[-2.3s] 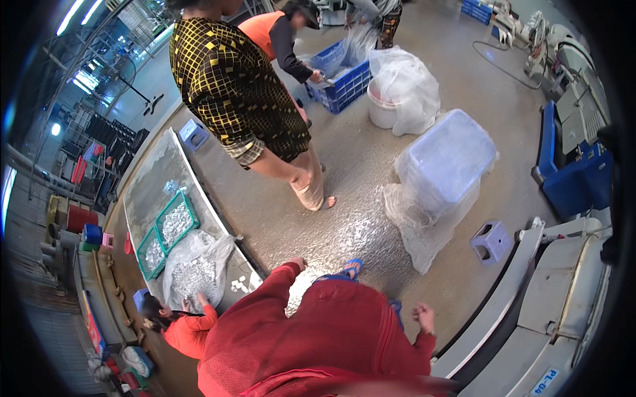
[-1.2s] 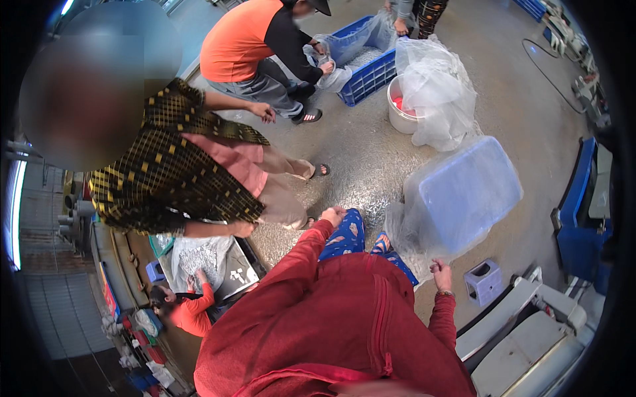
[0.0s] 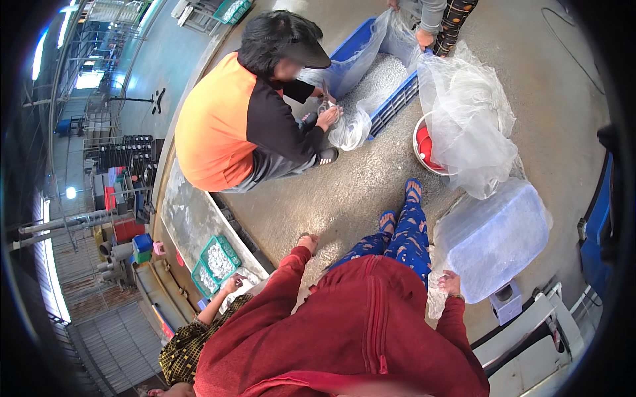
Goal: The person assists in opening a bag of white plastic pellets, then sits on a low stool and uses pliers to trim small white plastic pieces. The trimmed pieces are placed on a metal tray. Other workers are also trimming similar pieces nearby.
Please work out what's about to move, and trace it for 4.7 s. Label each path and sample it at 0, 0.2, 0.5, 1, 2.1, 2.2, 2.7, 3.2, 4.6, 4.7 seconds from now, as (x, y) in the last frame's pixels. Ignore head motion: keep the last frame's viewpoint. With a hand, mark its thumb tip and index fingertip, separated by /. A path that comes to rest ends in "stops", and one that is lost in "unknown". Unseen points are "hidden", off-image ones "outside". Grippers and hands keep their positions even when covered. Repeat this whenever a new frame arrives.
white mesh net liner: (370, 79) (370, 79) (370, 79) (370, 79) (370, 79) (370, 79) (370, 79) (351, 88) (349, 95) (350, 93)
left hand: (317, 240)/(318, 238) (325, 228)/(324, 228) (355, 220)/(355, 214) (339, 243)/(341, 239) (341, 166)/(334, 158) (340, 141)/(329, 139) (331, 153)/(312, 144) (340, 155)/(329, 149) (322, 118)/(319, 120) (321, 117)/(319, 118)
right hand: (444, 275)/(442, 270) (458, 259)/(457, 252) (465, 243)/(462, 235) (471, 248)/(468, 241) (433, 172)/(443, 162) (424, 144)/(430, 146) (371, 146)/(375, 152) (342, 143)/(341, 150) stops

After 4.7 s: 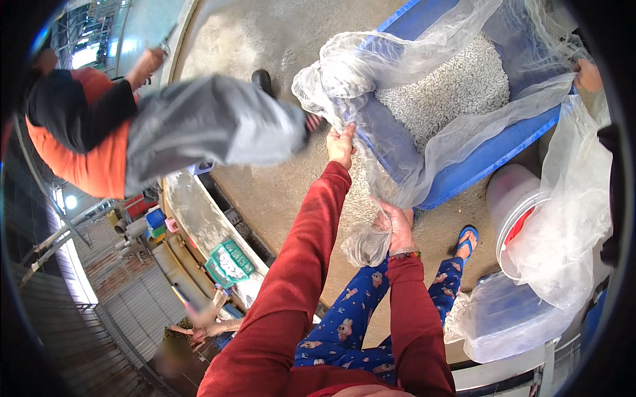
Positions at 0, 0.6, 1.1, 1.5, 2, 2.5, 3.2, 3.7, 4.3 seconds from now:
white mesh net liner: (417, 104) (417, 89) (425, 68) (434, 60) (435, 61) (454, 73) (466, 68) (426, 94) (406, 92)
left hand: (350, 125)/(345, 124) (352, 124)/(348, 123) (352, 132)/(343, 134) (355, 129)/(346, 138) (357, 129)/(347, 129) stops
right hand: (378, 199)/(370, 199) (383, 197)/(383, 200) (389, 199)/(387, 204) (393, 201)/(390, 205) (394, 202)/(396, 209) (381, 205)/(381, 210) (376, 205)/(376, 211) (378, 206)/(376, 212) (388, 201)/(387, 209)

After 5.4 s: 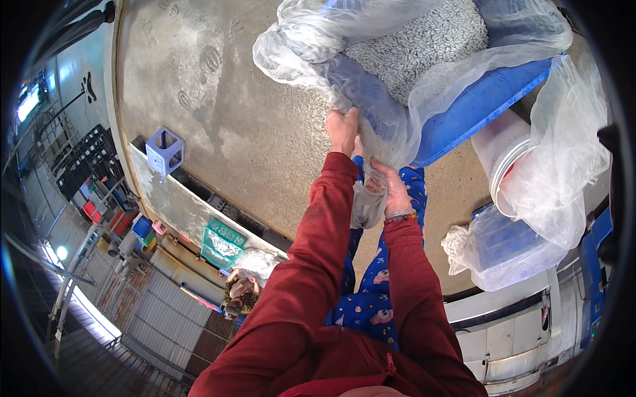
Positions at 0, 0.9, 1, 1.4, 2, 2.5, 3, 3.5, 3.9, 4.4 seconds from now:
white mesh net liner: (402, 65) (414, 59) (414, 60) (410, 55) (403, 58) (399, 61) (392, 67) (388, 72) (376, 66) (389, 67)
left hand: (351, 110)/(344, 115) (347, 106)/(341, 111) (346, 105)/(341, 110) (349, 104)/(344, 104) (348, 95)/(351, 104) (346, 123)/(336, 117) (341, 109)/(346, 102) (338, 108)/(348, 100) (348, 142)/(364, 127) (352, 118)/(360, 106)
right hand: (374, 159)/(374, 163) (415, 166)/(430, 156) (424, 168)/(444, 156) (404, 156)/(419, 118) (360, 117)/(361, 110) (358, 110)/(362, 115) (353, 120)/(364, 106) (346, 112)/(350, 107) (349, 108)/(348, 108) (366, 128)/(361, 120)

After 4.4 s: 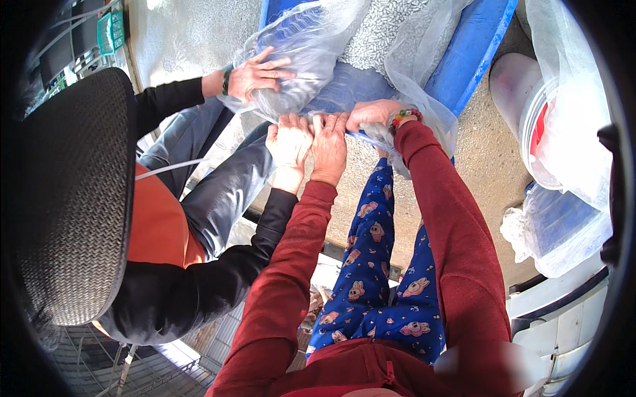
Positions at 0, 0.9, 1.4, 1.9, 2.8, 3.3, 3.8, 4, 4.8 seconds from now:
white mesh net liner: (358, 62) (346, 61) (346, 52) (350, 54) (346, 60) stops
left hand: (339, 129)/(344, 115) (302, 98)/(305, 89) (338, 115)/(339, 107) (331, 124)/(333, 118) (329, 126)/(326, 123) (336, 127)/(333, 121) (336, 124)/(331, 118) (337, 123)/(333, 114) (362, 235)/(358, 221)
right hand: (359, 134)/(355, 126) (344, 114)/(348, 114) (348, 104)/(356, 118) (347, 131)/(352, 125) (340, 130)/(339, 124) (344, 130)/(343, 122) stops

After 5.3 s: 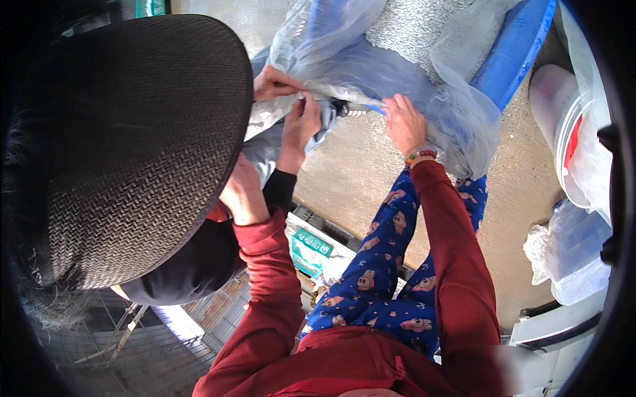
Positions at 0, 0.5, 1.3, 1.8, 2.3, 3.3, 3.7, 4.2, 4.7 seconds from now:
white mesh net liner: (393, 55) (399, 48) (398, 51) (399, 53) (398, 52) (398, 59) (400, 61) (401, 57) (407, 60)
white zip tie: hidden (298, 162) (383, 110) (385, 104) (389, 94) hidden hidden hidden hidden
left hand: (217, 131)/(211, 125) (321, 173)/(323, 158) (381, 121)/(384, 116) (384, 108)/(385, 105) (386, 100)/(386, 102) (391, 103)/(391, 90) (382, 95)/(382, 85) (379, 97)/(380, 90) (384, 101)/(384, 94)
right hand: (386, 111)/(385, 102) (383, 106)/(383, 102) (390, 93)/(386, 91) (387, 96)/(385, 89) (388, 101)/(387, 91) (393, 101)/(393, 102) (416, 146)/(427, 114) (448, 128)/(447, 131) (503, 149)/(497, 127)

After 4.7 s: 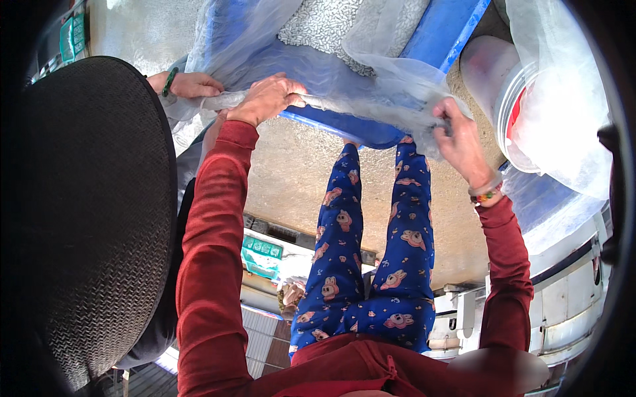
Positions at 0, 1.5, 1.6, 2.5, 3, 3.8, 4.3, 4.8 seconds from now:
left hand: (302, 102)/(302, 93) (355, 130)/(368, 108) (356, 129)/(367, 109) (346, 131)/(343, 120) (347, 94)/(344, 95) (354, 145)/(357, 141) (358, 140)/(357, 139) (366, 128)/(368, 125)
right hand: (438, 133)/(429, 112) (362, 112)/(358, 119) (362, 113)/(359, 120) (367, 139)/(362, 129) (358, 129)/(358, 134) (374, 124)/(369, 119) (376, 125)/(374, 121) (374, 135)/(373, 113)

